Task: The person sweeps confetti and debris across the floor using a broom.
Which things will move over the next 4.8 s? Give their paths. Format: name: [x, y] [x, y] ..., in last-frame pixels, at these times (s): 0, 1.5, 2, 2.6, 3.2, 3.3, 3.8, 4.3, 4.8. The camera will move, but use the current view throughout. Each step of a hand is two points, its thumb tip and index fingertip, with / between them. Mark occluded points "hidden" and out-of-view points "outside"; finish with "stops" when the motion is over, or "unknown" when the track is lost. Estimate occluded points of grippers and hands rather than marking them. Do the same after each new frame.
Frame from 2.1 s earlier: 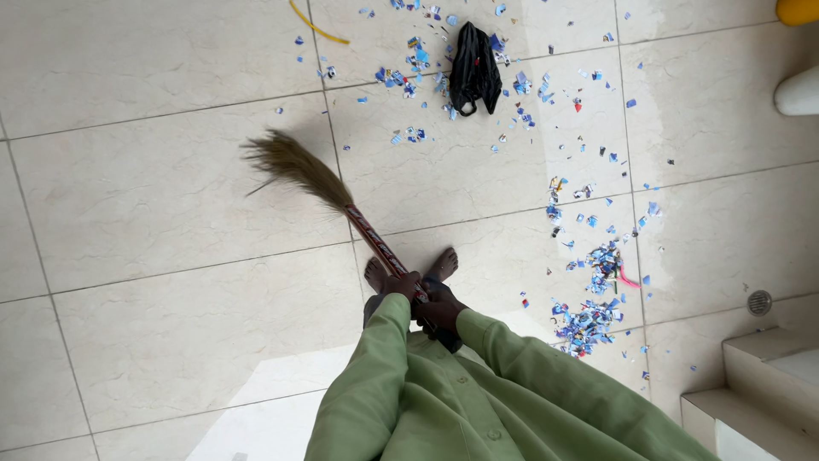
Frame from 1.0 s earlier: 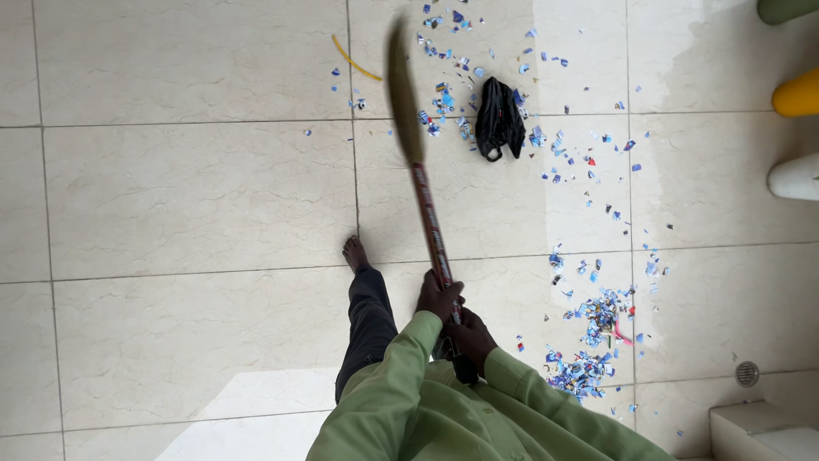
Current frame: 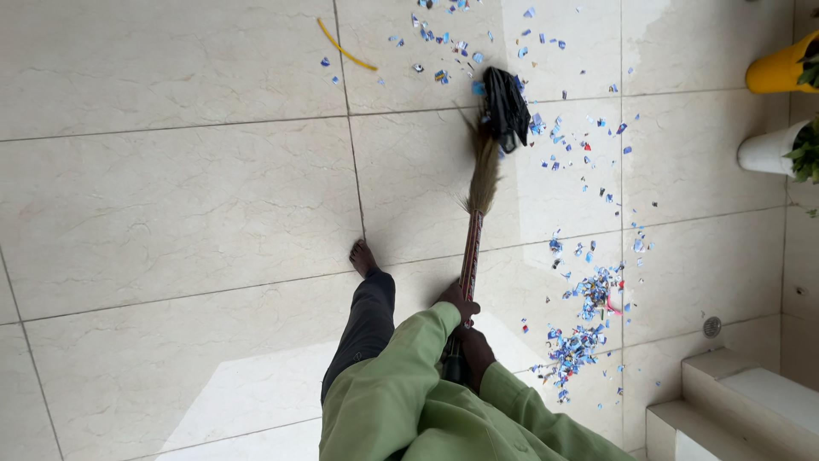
grass broom with red handle: [476, 220] [475, 134] [441, 76] [237, 81] [395, 55] [381, 35] [390, 70] [544, 138] [522, 55]
black plastic bag: [505, 108] [513, 103] [513, 103] [513, 103] [513, 103] [513, 103] [513, 103] [625, 97] [586, 161]
long yellow strip: [342, 50] [342, 50] [342, 50] [342, 50] [342, 50] [342, 50] [342, 50] [606, 44] [659, 71]
left hand: [475, 308]/[458, 292] [494, 246]/[471, 235] [470, 206]/[452, 195] [337, 162]/[326, 165] [406, 175]/[394, 172] [397, 165]/[386, 160] [410, 173]/[394, 176] [493, 228]/[479, 215] [497, 165]/[481, 167]
right hand: [452, 331]/[447, 335] [479, 268]/[475, 274] [448, 237]/[446, 240] [317, 191]/[324, 199] [369, 195]/[371, 202] [362, 185]/[365, 190] [386, 182]/[381, 193] [477, 222]/[468, 229] [486, 166]/[477, 174]

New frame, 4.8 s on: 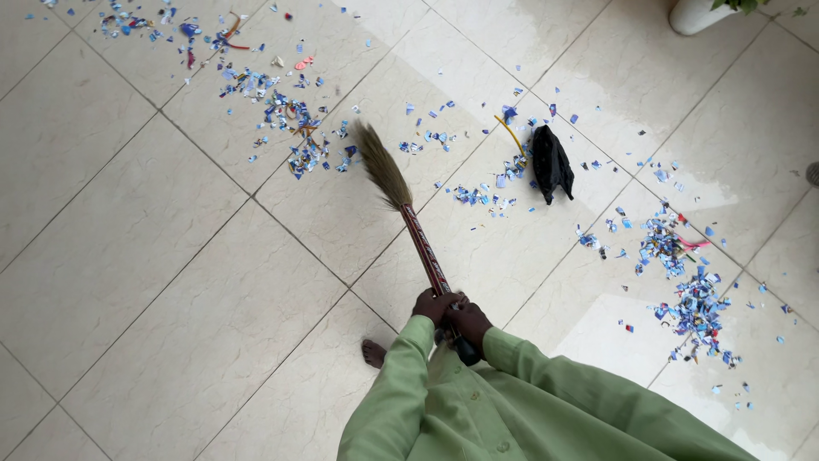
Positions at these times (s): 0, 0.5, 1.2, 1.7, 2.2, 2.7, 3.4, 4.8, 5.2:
grass broom with red handle: [408, 213] [499, 219] [452, 229] [467, 226] [412, 288] [466, 289] [439, 275] [475, 188] [355, 185]
left hand: [458, 295]/[451, 296] [520, 325]/[508, 317] [484, 307]/[477, 312] [492, 334]/[483, 314] [451, 361]/[446, 365] [481, 385]/[474, 376] [472, 354]/[467, 356] [488, 298]/[483, 295] [389, 261]/[393, 263]
right hand: [446, 314]/[445, 323] [503, 335]/[497, 341] [470, 319]/[466, 334] [479, 349]/[474, 356] [438, 381]/[434, 388] [460, 405]/[454, 409] [455, 373]/[452, 382] [470, 311]/[466, 319] [374, 277]/[373, 288]

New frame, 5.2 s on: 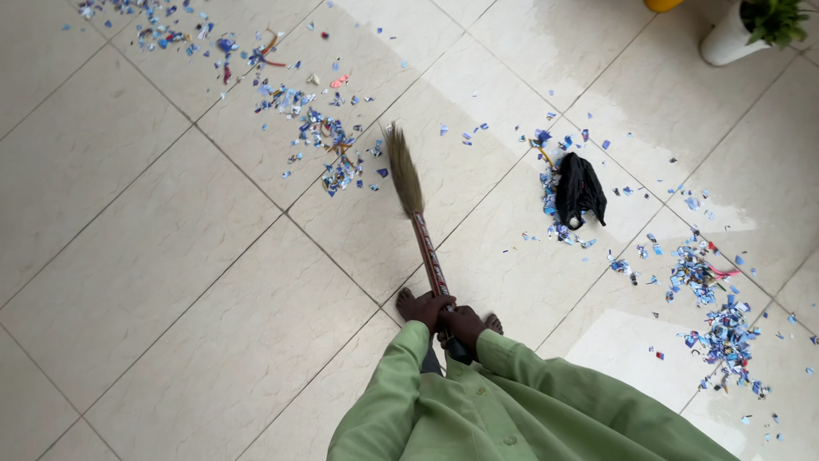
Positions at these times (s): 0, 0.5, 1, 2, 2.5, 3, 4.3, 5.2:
grass broom with red handle: [418, 222] [390, 197] [326, 214] [349, 169] [387, 170] [333, 153] [246, 158] [306, 118]
left hand: [450, 298]/[452, 299] [442, 283]/[443, 283] [420, 260]/[411, 272] [439, 226]/[430, 234] [453, 221]/[448, 230] [418, 226]/[408, 234] [331, 207]/[333, 216] [389, 181]/[384, 195]
right hand: [439, 315]/[438, 326] [432, 304]/[435, 311] [412, 291]/[421, 294] [438, 252]/[439, 256] [444, 240]/[447, 248] [406, 245]/[411, 248] [321, 221]/[328, 203] [380, 192]/[383, 198]

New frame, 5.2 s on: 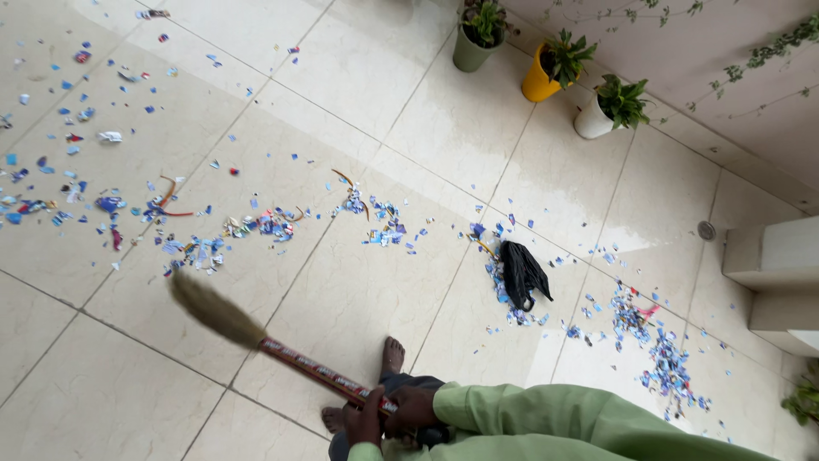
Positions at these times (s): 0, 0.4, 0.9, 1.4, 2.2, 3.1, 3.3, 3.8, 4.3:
grass broom with red handle: [269, 346] [232, 397] [264, 316] [104, 402] [122, 319] [168, 253] [102, 264] outside [85, 254]
thin red strip: [177, 214] [177, 214] [177, 214] [177, 214] [177, 214] [74, 174] [164, 167] stops
left hand: [379, 385]/[373, 392] [335, 389]/[343, 399] [372, 374]/[355, 379] [235, 401]/[229, 403] [251, 371]/[250, 372] [262, 306]/[257, 315] [218, 311]/[213, 320] [135, 334]/[148, 344] [190, 311]/[180, 319]
right hand: [389, 432]/[389, 430] [347, 440]/[356, 431] [365, 418]/[368, 417] [227, 453]/[236, 451] [233, 422]/[241, 421] [245, 341]/[252, 344] [210, 347]/[217, 348] [109, 369]/[125, 369] [139, 352]/[153, 354]

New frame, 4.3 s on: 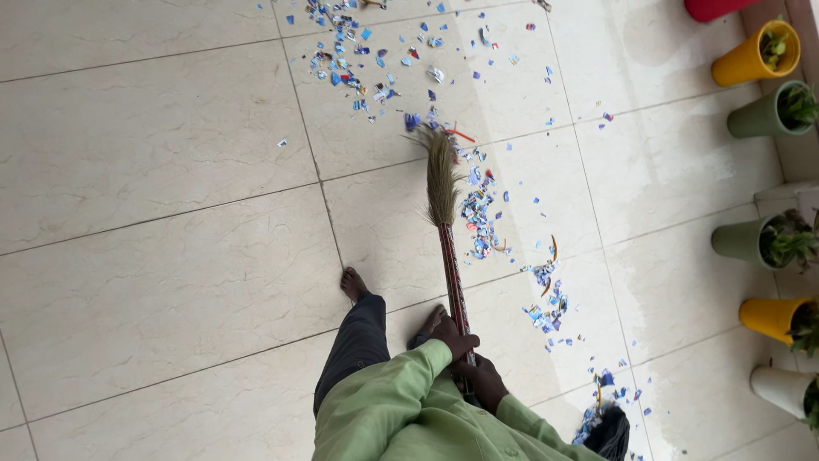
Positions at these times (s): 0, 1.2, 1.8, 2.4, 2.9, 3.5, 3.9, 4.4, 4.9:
grass broom with red handle: [445, 232] [422, 184] [299, 136] [447, 103] [311, 79] [410, 63] outside [320, 16] outside
thin red strip: [463, 136] [446, 120] [473, 133] [473, 133] [473, 133] [473, 133] hidden hidden hidden
left hand: [477, 339]/[447, 319] [455, 289]/[432, 281] [381, 204]/[377, 216] [476, 198]/[449, 201] [390, 157]/[378, 169] [436, 156]/[416, 161] [363, 94]/[348, 105] [367, 99]/[353, 114] [368, 59]/[358, 71]
right hand: [453, 361]/[453, 364] [432, 310]/[431, 315] [374, 227]/[376, 230] [455, 209]/[454, 217] [385, 175]/[389, 183] [414, 161]/[411, 167] [343, 106]/[345, 114] [334, 88]/[334, 99] [344, 72]/[344, 79]

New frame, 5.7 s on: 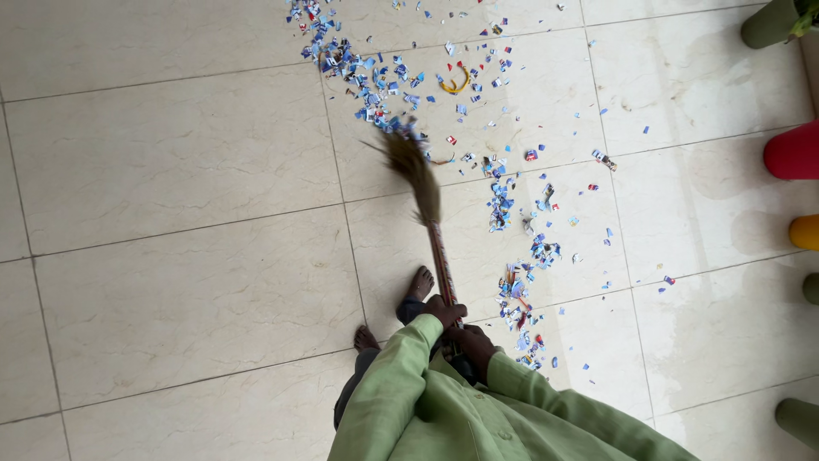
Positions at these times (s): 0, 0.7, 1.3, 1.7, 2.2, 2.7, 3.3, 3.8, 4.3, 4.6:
grass broom with red handle: [434, 230] [369, 200] [470, 200] [338, 153] [394, 162] [355, 83] [326, 87] [396, 46] [272, 32] [370, 54]
left hand: [464, 311]/[444, 308] [426, 275]/[415, 279] [487, 297]/[467, 293] [403, 244]/[392, 245] [430, 241]/[414, 245] [384, 189]/[377, 187] [371, 162]/[361, 173] [407, 147]/[394, 152] [340, 111]/[332, 126] [402, 128]/[389, 138]
right hand: [445, 333]/[442, 339] [412, 305]/[412, 311] [464, 317]/[462, 322] [390, 277]/[392, 278] [404, 253]/[404, 260] [365, 217]/[365, 221] [345, 172]/[346, 179] [378, 159]/[376, 166] [324, 128]/[330, 140] [376, 132]/[375, 142]

